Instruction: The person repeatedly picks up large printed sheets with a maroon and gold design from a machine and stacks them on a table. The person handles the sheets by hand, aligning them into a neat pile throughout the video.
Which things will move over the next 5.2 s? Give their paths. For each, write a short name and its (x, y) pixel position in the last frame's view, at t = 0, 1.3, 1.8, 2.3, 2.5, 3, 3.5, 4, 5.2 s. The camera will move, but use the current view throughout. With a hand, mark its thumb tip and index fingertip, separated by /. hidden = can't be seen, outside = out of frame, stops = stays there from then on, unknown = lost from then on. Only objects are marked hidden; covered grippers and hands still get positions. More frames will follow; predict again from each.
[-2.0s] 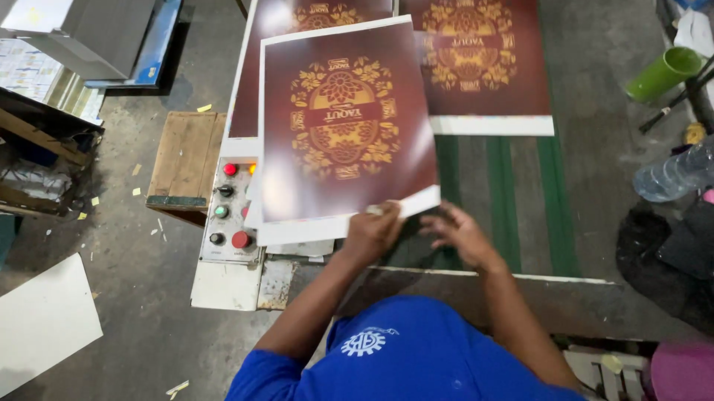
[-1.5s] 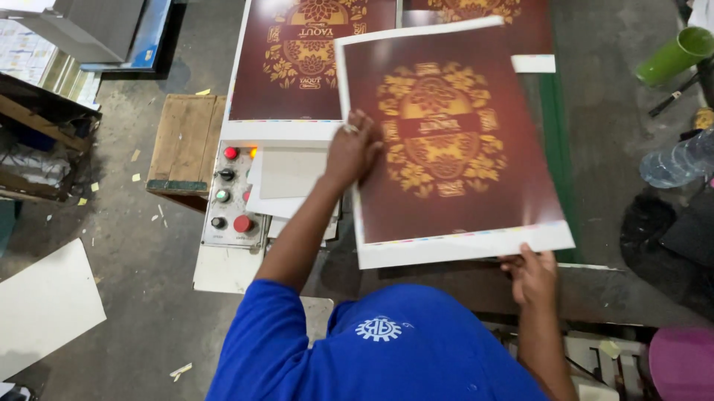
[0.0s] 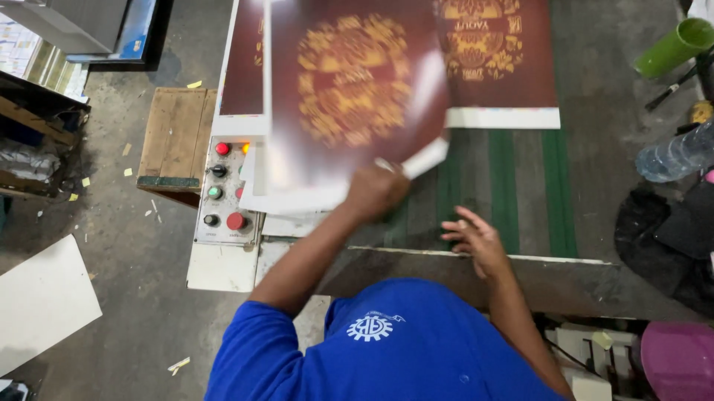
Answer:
maroon and gold printed sheet: (351, 80) (481, 136) (490, 114) (464, 9) outside outside hidden hidden hidden
maroon and gold printed sheet: hidden (307, 27) (307, 27) (303, 14) (303, 4) (336, 9) (478, 71) (474, 38) outside
maroon and gold printed sheet: hidden hidden hidden hidden hidden hidden (306, 9) (309, 21) (497, 106)
left hand: (402, 179)/(398, 177) (368, 145)/(354, 119) (357, 139)/(344, 112) (341, 129)/(329, 121) (330, 114)/(329, 114) (387, 130)/(388, 108) (355, 132)/(328, 90) (328, 127)/(328, 118) (356, 151)/(339, 107)
right hand: (463, 221)/(460, 207) (542, 245)/(544, 241) (547, 220)/(551, 216) (517, 87)/(516, 86) (516, 43)/(512, 47) (437, 141)/(429, 132) (547, 181)/(551, 173) (534, 124)/(532, 122) (552, 220)/(556, 215)

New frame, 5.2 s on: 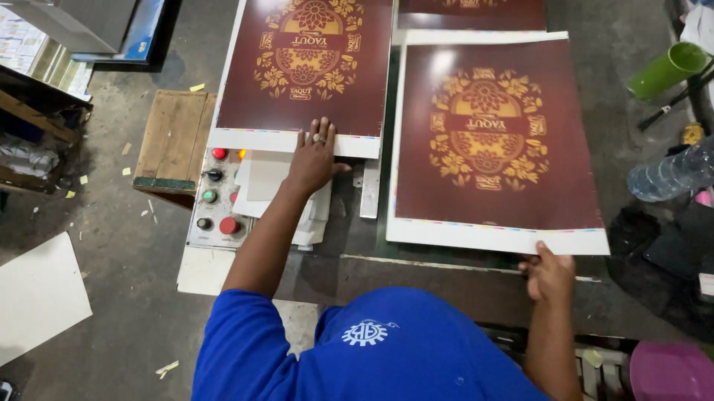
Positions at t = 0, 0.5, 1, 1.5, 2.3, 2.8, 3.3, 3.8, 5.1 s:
maroon and gold printed sheet: (486, 128) (470, 94) (467, 60) hidden hidden hidden hidden hidden hidden
maroon and gold printed sheet: (309, 42) (308, 49) (326, 61) (445, 146) (475, 113) (470, 76) (473, 48) hidden hidden
maroon and gold printed sheet: hidden hidden hidden (308, 65) (315, 61) (311, 56) (367, 114) (472, 155) (469, 71)
maroon and gold printed sheet: hidden hidden hidden hidden hidden hidden (261, 54) (261, 54) (325, 74)
left hand: (348, 165)/(332, 122) (326, 150)/(326, 146) (353, 169)/(356, 147) (381, 185)/(370, 165) (328, 155)/(326, 158) (327, 153)/(325, 151) (407, 218)/(404, 200) (356, 164)/(331, 128) (353, 164)/(348, 169)
right hand: (539, 242)/(544, 236) (517, 191)/(516, 185) (462, 216)/(458, 203) (512, 256)/(518, 247) (524, 205)/(523, 200) (517, 158)/(511, 158) (431, 226)/(424, 212) (538, 268)/(545, 257) (467, 229)/(470, 218)

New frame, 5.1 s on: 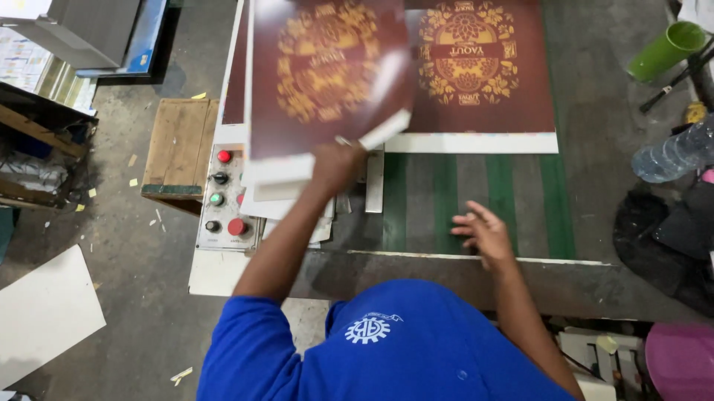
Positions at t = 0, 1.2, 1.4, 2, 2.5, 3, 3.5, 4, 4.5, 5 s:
maroon and gold printed sheet: (327, 61) (476, 144) (475, 137) (476, 80) outside outside outside hidden hidden hidden
maroon and gold printed sheet: hidden (314, 36) (314, 36) (314, 36) (307, 15) (302, 4) (404, 59) (500, 97) (484, 35) outside
maroon and gold printed sheet: hidden hidden hidden hidden hidden (322, 35) (299, 69) (290, 66) (306, 48) (304, 29)
left hand: (358, 153)/(352, 158) (351, 142)/(341, 126) (351, 138)/(341, 127) (341, 138)/(335, 116) (319, 108)/(314, 113) (289, 64)/(286, 71) (434, 182)/(431, 157) (310, 137)/(290, 110) (328, 178)/(317, 133) (310, 142)/(316, 131)
right hand: (473, 213)/(476, 202) (536, 255)/(539, 246) (535, 248)/(537, 240) (533, 183)/(535, 176) (515, 82)/(508, 83) (472, 150)/(470, 137) (452, 158)/(446, 150) (550, 203)/(554, 195) (532, 134)/(537, 126) (510, 28)/(502, 33)

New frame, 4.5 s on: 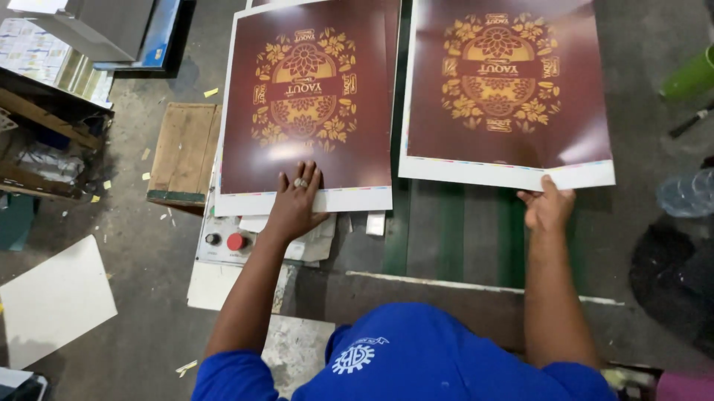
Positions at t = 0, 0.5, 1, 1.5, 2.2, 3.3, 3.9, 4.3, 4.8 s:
maroon and gold printed sheet: (499, 70) outside outside hidden hidden hidden hidden hidden hidden
maroon and gold printed sheet: (303, 89) (302, 71) (381, 68) (477, 107) (472, 28) hidden hidden hidden hidden
maroon and gold printed sheet: hidden (285, 33) (285, 33) (285, 33) (305, 63) (472, 166) (506, 143) (506, 143) hidden
maroon and gold printed sheet: hidden hidden hidden hidden hidden (299, 69) (350, 154) (419, 191) (473, 242)
left hand: (327, 215)/(316, 169) (307, 183)/(314, 173) (417, 201)/(419, 175) (348, 172)/(318, 136) (345, 161)/(345, 150) (330, 172)/(313, 160) (411, 247)/(404, 236) (367, 204)/(369, 192) (339, 176)/(320, 140)
right hand: (546, 175)/(552, 164) (529, 53)/(521, 56) (445, 177)/(441, 167) (536, 208)/(538, 200) (476, 181)/(474, 169) (531, 250)/(534, 243) (449, 258)/(446, 238) (502, 289)/(502, 277) (550, 355)/(556, 342)

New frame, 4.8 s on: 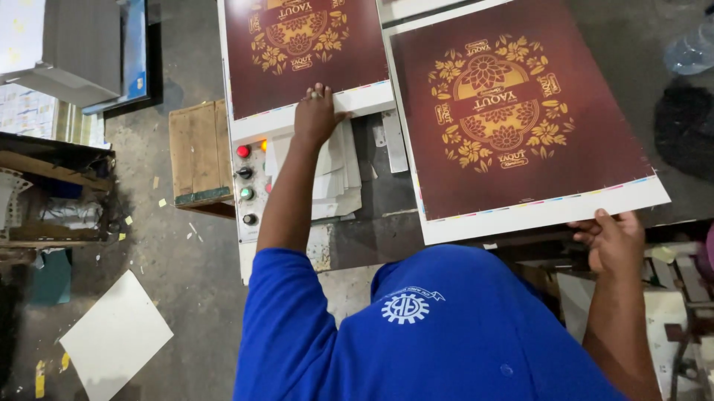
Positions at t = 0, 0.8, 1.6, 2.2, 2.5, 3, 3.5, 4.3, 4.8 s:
maroon and gold printed sheet: (499, 104) (456, 17) (456, 17) hidden hidden hidden hidden hidden hidden
maroon and gold printed sheet: (296, 20) (304, 31) (460, 84) (499, 98) (478, 75) (460, 13) (460, 13) hidden hidden
maroon and gold printed sheet: hidden hidden (299, 25) (299, 25) (299, 25) (301, 17) (342, 44) (479, 57) (488, 28)
maroon and gold printed sheet: hidden hidden hidden hidden hidden hidden outside (303, 37) (304, 61)
left hand: (351, 114)/(324, 83) (336, 112)/(332, 110) (361, 119)/(336, 89) (336, 117)/(321, 95) (336, 121)/(314, 92) (313, 93)/(310, 96) (400, 135)/(387, 137) (315, 103)/(319, 87) (347, 140)/(347, 131)
right hand: (598, 210)/(600, 198) (516, 146)/(515, 137) (560, 182)/(555, 172) (589, 203)/(588, 194) (559, 174)/(557, 166) (536, 141)/(539, 131) (453, 157)/(442, 145) (554, 169)/(551, 163) (542, 138)/(539, 136)

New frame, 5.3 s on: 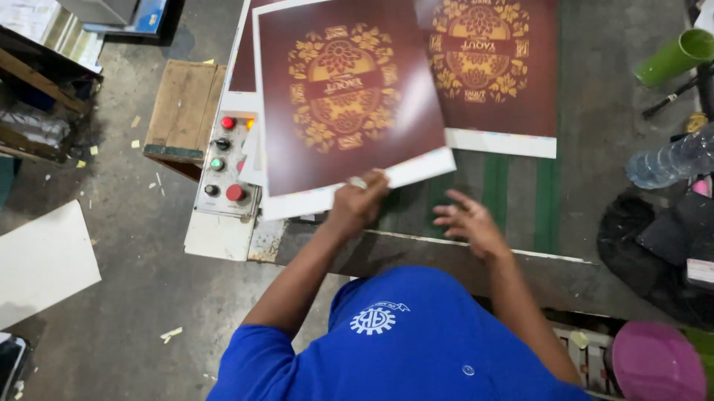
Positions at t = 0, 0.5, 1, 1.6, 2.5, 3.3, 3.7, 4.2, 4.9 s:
maroon and gold printed sheet: (344, 86) (432, 109) (485, 146) (476, 95) (529, 37) hidden hidden hidden hidden
maroon and gold printed sheet: hidden (296, 43) (296, 43) (335, 42) (432, 119) (478, 141) (482, 143) (481, 73) outside
maroon and gold printed sheet: hidden hidden hidden hidden (315, 18) (315, 18) (321, 16) (317, 13) outside
left hand: (377, 192)/(385, 180) (370, 140)/(368, 135) (351, 124)/(337, 100) (350, 119)/(349, 123) (394, 146)/(389, 141) (363, 124)/(353, 104) (357, 108)/(354, 105) (352, 124)/(346, 122) (381, 128)/(386, 109)
right hand: (454, 204)/(456, 192) (502, 226)/(503, 219) (539, 266)/(539, 261) (520, 205)/(519, 201) (509, 232)/(507, 226) (545, 264)/(547, 259) (541, 264)/(541, 259) (530, 181)/(529, 177) (465, 143)/(461, 133)

